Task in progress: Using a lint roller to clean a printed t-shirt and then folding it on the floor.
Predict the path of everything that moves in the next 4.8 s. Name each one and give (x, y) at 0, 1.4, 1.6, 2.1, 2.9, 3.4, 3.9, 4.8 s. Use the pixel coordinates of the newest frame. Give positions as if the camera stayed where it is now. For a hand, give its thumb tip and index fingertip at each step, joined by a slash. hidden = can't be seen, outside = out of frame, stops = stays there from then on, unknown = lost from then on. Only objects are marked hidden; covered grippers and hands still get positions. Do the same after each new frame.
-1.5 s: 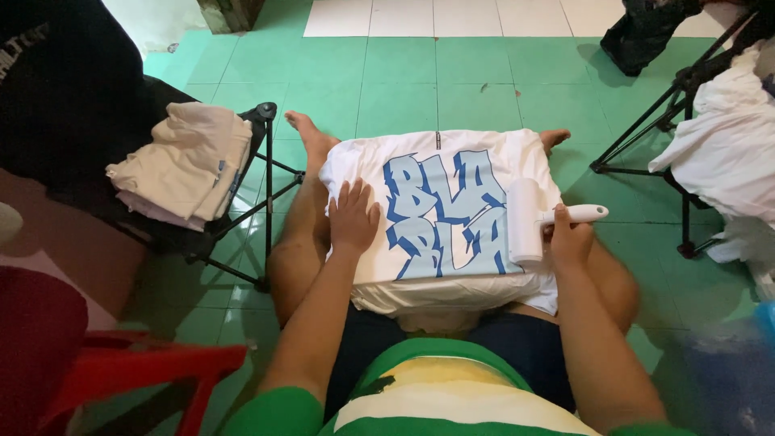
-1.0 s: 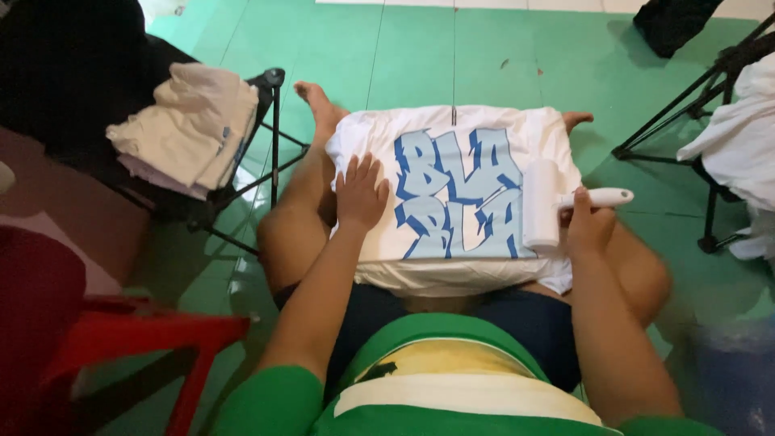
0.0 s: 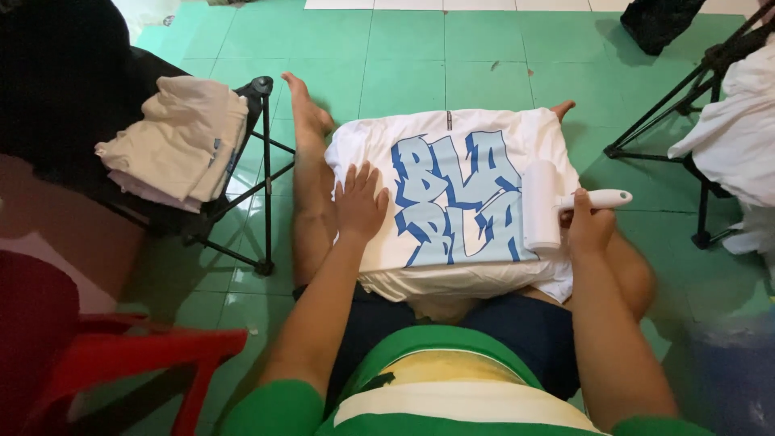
white lint roller: (550, 203) (550, 202) (550, 202) (550, 201) (552, 202) (465, 193) (527, 201) (539, 203)
right hand: (582, 191)/(574, 201) (583, 189)/(574, 198) (583, 190)/(573, 199) (582, 189)/(573, 198) (585, 190)/(576, 199) (487, 181)/(486, 184) (558, 191)/(557, 194) (566, 193)/(562, 197)

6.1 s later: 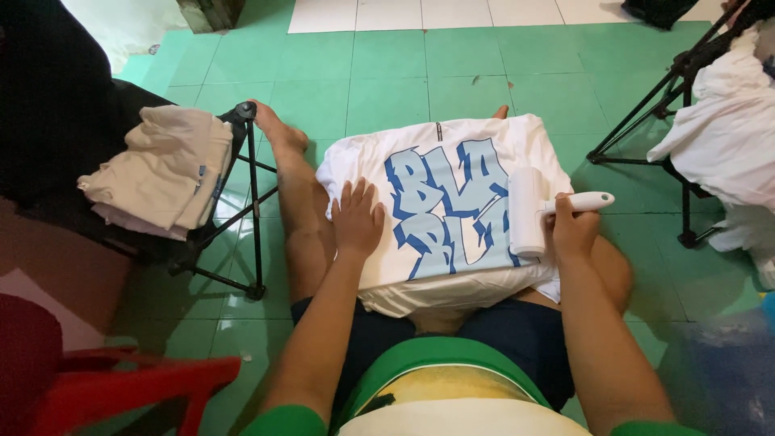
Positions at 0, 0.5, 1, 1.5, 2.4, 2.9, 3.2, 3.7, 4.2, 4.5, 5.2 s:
white lint roller: (535, 210) (535, 209) (535, 208) (536, 210) (536, 210) (535, 209) (536, 209) (535, 209) (534, 208) (437, 213) (512, 207)
right hand: (562, 198)/(559, 202) (561, 196)/(559, 201) (561, 196)/(560, 201) (561, 196)/(556, 204) (561, 195)/(559, 202) (561, 196)/(558, 202) (562, 197)/(558, 202) (562, 196)/(559, 202) (556, 194)/(559, 196) (453, 196)/(453, 197) (533, 192)/(538, 200)

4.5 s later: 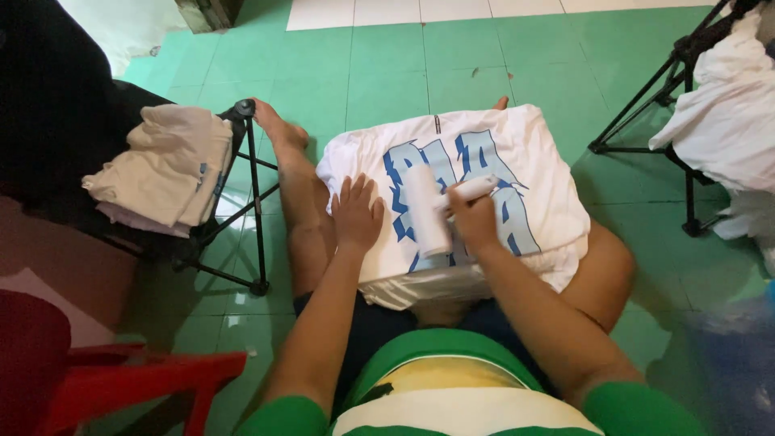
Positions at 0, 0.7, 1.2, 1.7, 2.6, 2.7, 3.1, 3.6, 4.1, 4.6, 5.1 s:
white lint roller: (436, 207) (511, 199) (512, 199) (513, 199) (513, 200) (514, 200) (513, 199) (510, 195) (455, 206) (539, 194) (436, 216)
right hand: (451, 189)/(451, 190) (532, 184)/(537, 191) (537, 186)/(539, 193) (535, 182)/(534, 187) (534, 183)/(534, 183) (533, 182)/(534, 183) (535, 182)/(534, 182) (525, 173)/(528, 174) (467, 189)/(470, 189) (559, 173)/(563, 181) (448, 199)/(449, 199)

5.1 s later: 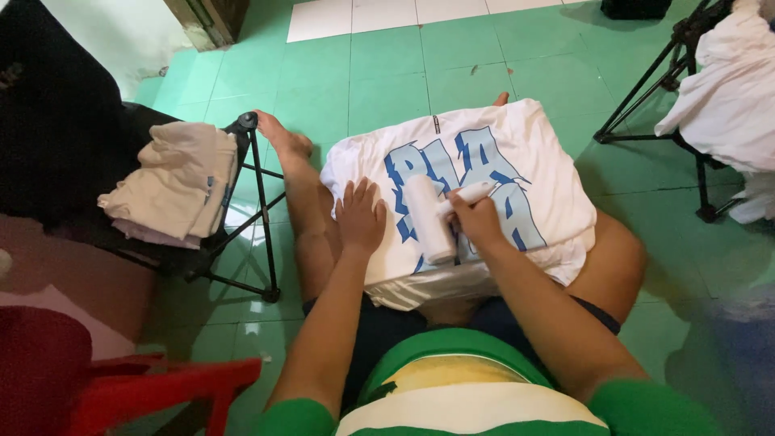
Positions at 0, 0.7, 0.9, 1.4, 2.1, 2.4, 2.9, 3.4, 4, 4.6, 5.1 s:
white lint roller: (438, 216) (544, 191) (545, 191) (545, 193) (531, 183) (419, 213) (525, 190) stops
right hand: (449, 198)/(450, 198) (564, 172)/(568, 175) (566, 171)/(569, 176) (565, 172)/(570, 176) (539, 167)/(547, 175) (428, 194)/(433, 199) (545, 169)/(548, 179) stops

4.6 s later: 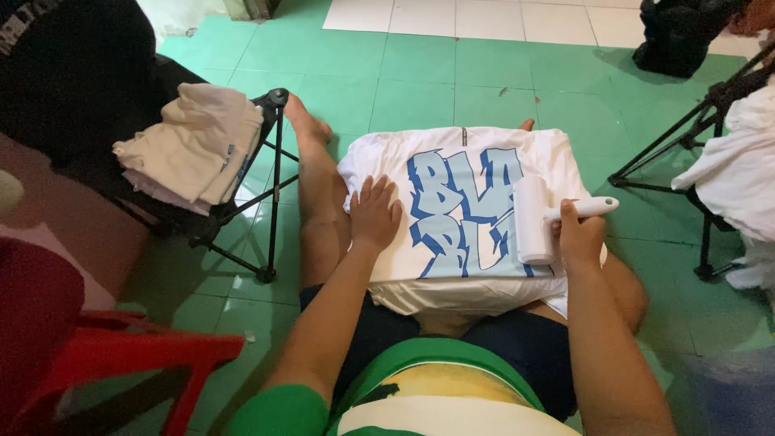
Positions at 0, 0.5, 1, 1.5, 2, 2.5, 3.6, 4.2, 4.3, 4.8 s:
white lint roller: (541, 218) (541, 217) (542, 218) (543, 218) (542, 218) (543, 219) (531, 213) (501, 220) (541, 220) (529, 210)
right hand: (566, 202)/(563, 210) (568, 205)/(564, 210) (569, 204)/(566, 212) (569, 205)/(567, 210) (568, 203)/(565, 210) (568, 205)/(567, 211) (555, 198)/(555, 199) (520, 209)/(523, 209) (564, 210)/(570, 211) (556, 196)/(558, 198)

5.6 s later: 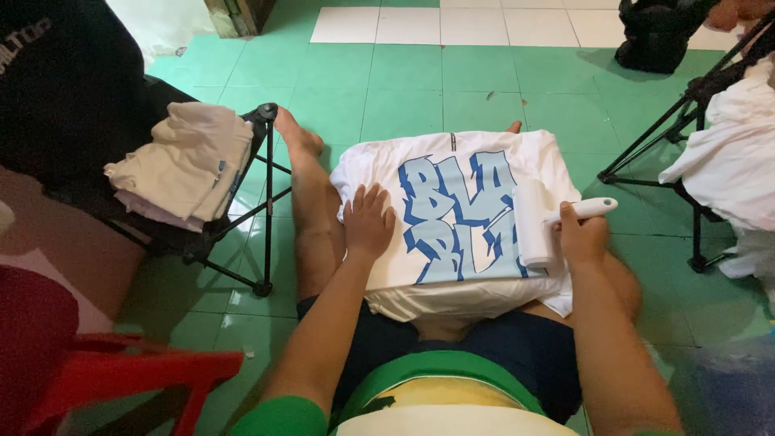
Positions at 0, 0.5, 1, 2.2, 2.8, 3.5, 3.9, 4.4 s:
white lint roller: (541, 220) (477, 216) (528, 220) (542, 221) (543, 222) (544, 222) (538, 218) (539, 217)
right hand: (564, 208)/(567, 217) (491, 200)/(493, 202) (551, 205)/(553, 208) (565, 205)/(571, 210) (562, 210)/(570, 215) (558, 210)/(568, 211) (546, 206)/(558, 206) (544, 204)/(552, 201)

